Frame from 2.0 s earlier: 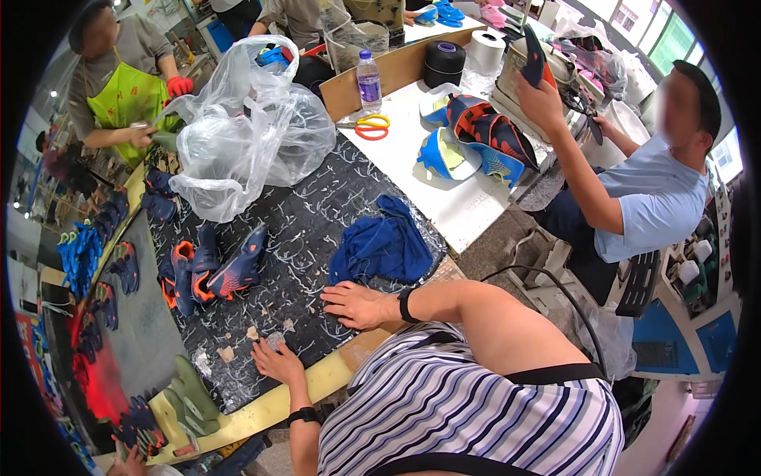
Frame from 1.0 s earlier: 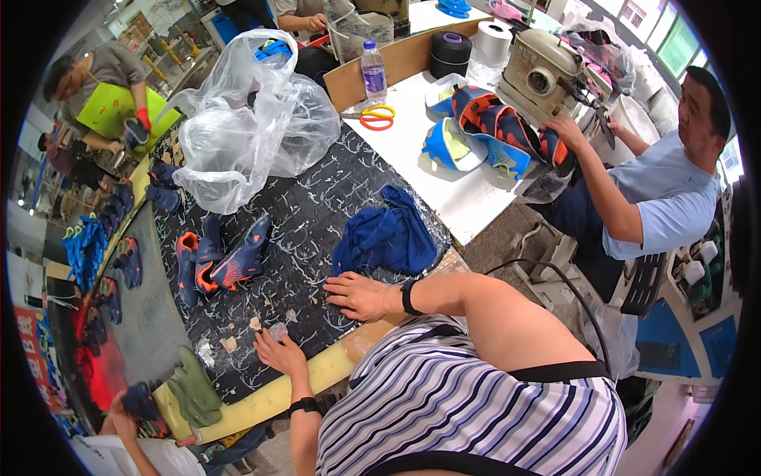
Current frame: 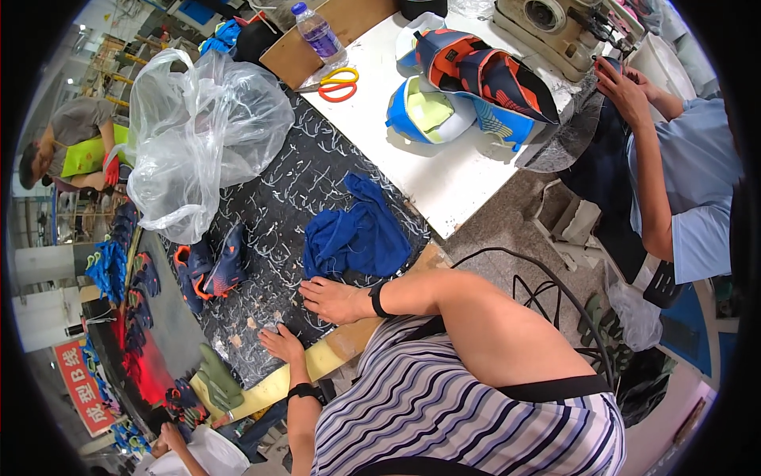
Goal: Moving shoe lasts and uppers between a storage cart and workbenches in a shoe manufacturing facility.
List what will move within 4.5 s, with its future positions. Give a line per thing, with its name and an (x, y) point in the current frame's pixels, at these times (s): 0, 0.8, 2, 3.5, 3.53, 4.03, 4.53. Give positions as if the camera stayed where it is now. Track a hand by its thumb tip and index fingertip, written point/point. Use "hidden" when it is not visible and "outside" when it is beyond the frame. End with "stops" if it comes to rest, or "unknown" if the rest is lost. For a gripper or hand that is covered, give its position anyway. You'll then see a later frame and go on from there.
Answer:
navy and orange lasted shoe: (227, 264) (227, 264) (227, 264) (236, 323) (236, 322) (216, 326) (238, 310)
blue cloth: (357, 234) (354, 239) (364, 251) stops
left hand: (280, 324)/(262, 329) (326, 373)/(310, 375) (293, 360)/(275, 353) (237, 359)/(239, 335) (240, 359)/(237, 337) (251, 351)/(213, 354) (272, 353)/(263, 342)
right hand: (321, 317)/(307, 301) (332, 305)/(311, 295) (290, 273)/(264, 246) (245, 322)/(216, 318) (248, 322)/(219, 316) (274, 326)/(247, 306) (246, 328)/(233, 292)

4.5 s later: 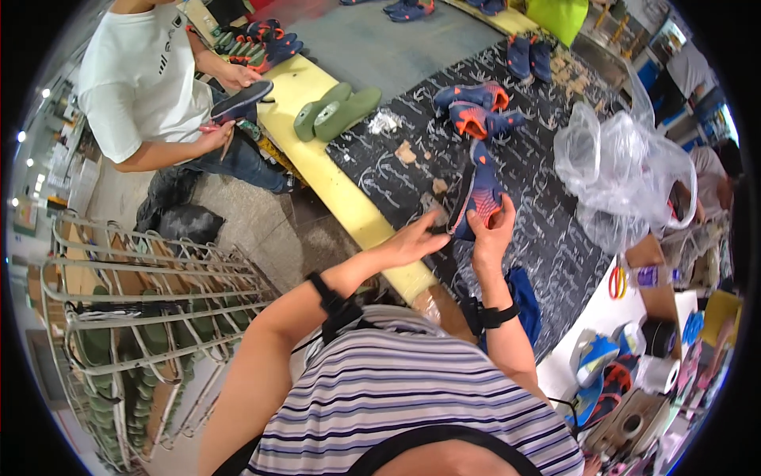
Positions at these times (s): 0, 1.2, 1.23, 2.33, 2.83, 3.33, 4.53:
green plastic shoe last: hidden hidden hidden (104, 439) (142, 443) (159, 448) (287, 386)
green plastic shoe last: hidden hidden hidden (90, 407) (91, 381) (95, 379) (440, 250)
left hand: (440, 240)/(435, 214) (174, 408)/(166, 402) (153, 419)/(146, 415) (101, 451)/(95, 427) outside/(152, 448) (169, 475)/(165, 452) (254, 413)/(296, 389)
right hand: (470, 210)/(501, 193) (297, 291)/(293, 284) (289, 297)/(286, 290) (205, 373)/(205, 369) (86, 373)/(73, 349) (96, 379)/(90, 354) (459, 271)/(438, 255)

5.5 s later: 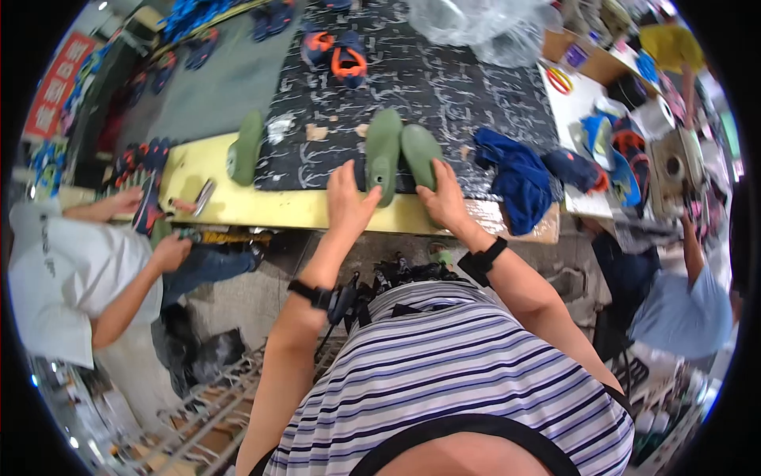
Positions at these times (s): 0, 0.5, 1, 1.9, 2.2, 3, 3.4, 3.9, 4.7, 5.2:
green plastic shoe last: (382, 155) (353, 143) (356, 149) (356, 149) (356, 149) (356, 149) (356, 149) (356, 149) (356, 149) (356, 136)
green plastic shoe last: (422, 158) (386, 149) (388, 148) (388, 148) (388, 148) (388, 148) (388, 148) (388, 148) (388, 148) (392, 141)
green plastic shoe last: hidden hidden hidden outside outside outside (370, 461) (441, 255) (414, 144) (414, 144)
green plastic shoe last: hidden hidden hidden outside outside outside outside outside (395, 327) (482, 165)
left hand: (373, 185)/(354, 163) (370, 176)/(344, 164) (370, 348)/(343, 345) outside outside outside outside unknown
right hand: (420, 188)/(436, 161) (394, 144)/(396, 132) (397, 234)/(395, 237) (352, 427)/(346, 424) outside outside (395, 475)/(369, 472) (462, 261)/(432, 278) (464, 275)/(410, 320) (501, 165)/(472, 186)

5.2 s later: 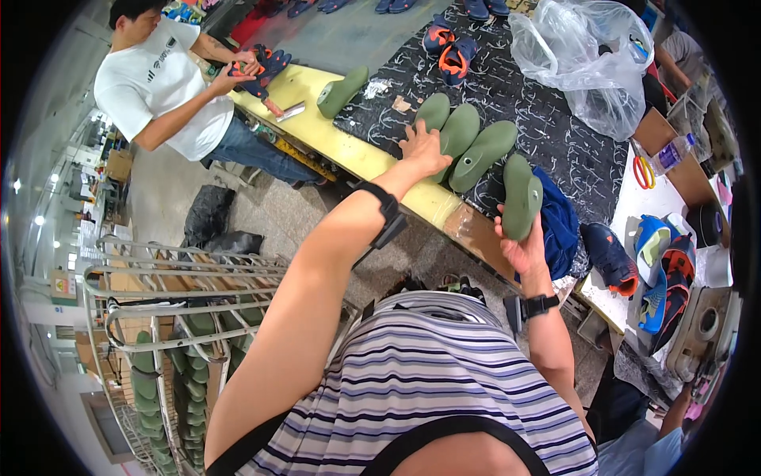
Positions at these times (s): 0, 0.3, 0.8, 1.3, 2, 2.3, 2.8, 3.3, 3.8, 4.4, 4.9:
green plastic shoe last: (430, 119) (427, 118) (389, 101) (386, 110) stops
green plastic shoe last: (457, 137) (453, 136) (413, 117) (416, 111) stops
green plastic shoe last: (520, 196) (511, 180) (512, 171) (490, 169) (499, 164) stops
green plastic shoe last: hidden hidden hidden hidden (143, 374) (143, 374) (135, 367) (167, 461) (206, 473) (237, 467) (233, 441)
green plastic shoe last: hidden hidden hidden hidden hidden hidden hidden (138, 377) (138, 377) (144, 372) (152, 406)
left hand: (445, 158)/(430, 133) (444, 154)/(423, 140) (400, 118)/(381, 111) (269, 122)/(293, 120) (145, 414)/(147, 407) (141, 395)/(134, 385) (134, 368)/(125, 358) (151, 470)/(146, 460) outside/(201, 459) (240, 475)/(237, 451) (239, 454)/(242, 426)
right hand: (537, 205)/(500, 208) (522, 212)/(513, 218) (489, 194)/(520, 170) (481, 155)/(494, 137) (310, 305)/(311, 304) (284, 366)/(282, 360) (258, 369)/(257, 362) (203, 453)/(164, 437) (198, 460)/(181, 451) (142, 380)/(147, 371) (147, 415)/(137, 391)

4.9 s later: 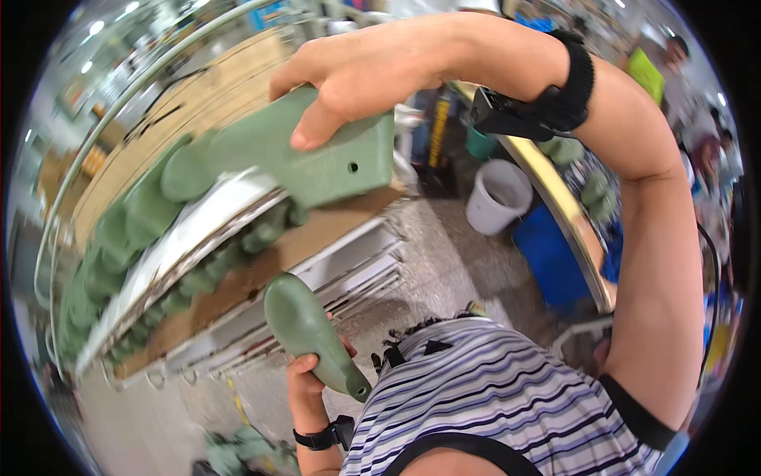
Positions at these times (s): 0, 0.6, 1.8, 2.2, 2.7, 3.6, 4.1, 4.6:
green plastic shoe last: (313, 333) (505, 241) (567, 168) (568, 156) stops
green plastic shoe last: (303, 149) (579, 234) (589, 165) (579, 167) stops
green plastic shoe last: (188, 170) hidden hidden hidden hidden (205, 162) (248, 183) (328, 287)
left hand: (313, 361)/(330, 316) (501, 246)/(501, 252) (561, 159)/(565, 168) (561, 152)/(557, 156) (544, 171)/(540, 166) (185, 173)/(167, 184) (239, 216)/(216, 205) (151, 149)/(133, 147)
right hand: (308, 137)/(299, 105) (605, 244)/(583, 237) (595, 167)/(585, 164) (575, 178)/(566, 180) (573, 175)/(563, 180) (500, 198)/(491, 200) (388, 211)/(376, 164) (351, 235)/(330, 199)

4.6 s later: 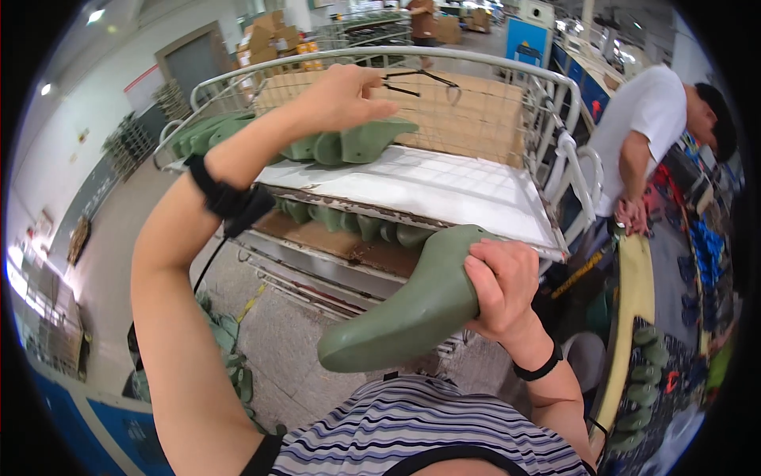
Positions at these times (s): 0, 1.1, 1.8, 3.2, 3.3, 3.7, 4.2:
navy shoe upper with orange collar: (672, 381) (672, 381) (672, 381) (647, 282) (653, 286) (658, 290) (658, 290)
green plastic shoe last: (416, 303) (607, 403) (646, 437) (653, 429) stops
green plastic shoe last: (373, 138) (602, 297) (662, 410) (667, 397) stops
left hand: (383, 112)/(369, 97) (555, 339)/(571, 339) (671, 401)/(661, 414) (632, 288)/(634, 286) (640, 290)/(643, 287) (641, 360)/(646, 355) (606, 392)/(615, 381)
right hand: (460, 289)/(471, 258) (620, 417)/(613, 402) (660, 437)/(658, 424) (653, 420)/(648, 418) (648, 423)/(643, 421) (622, 457)/(615, 456) unknown

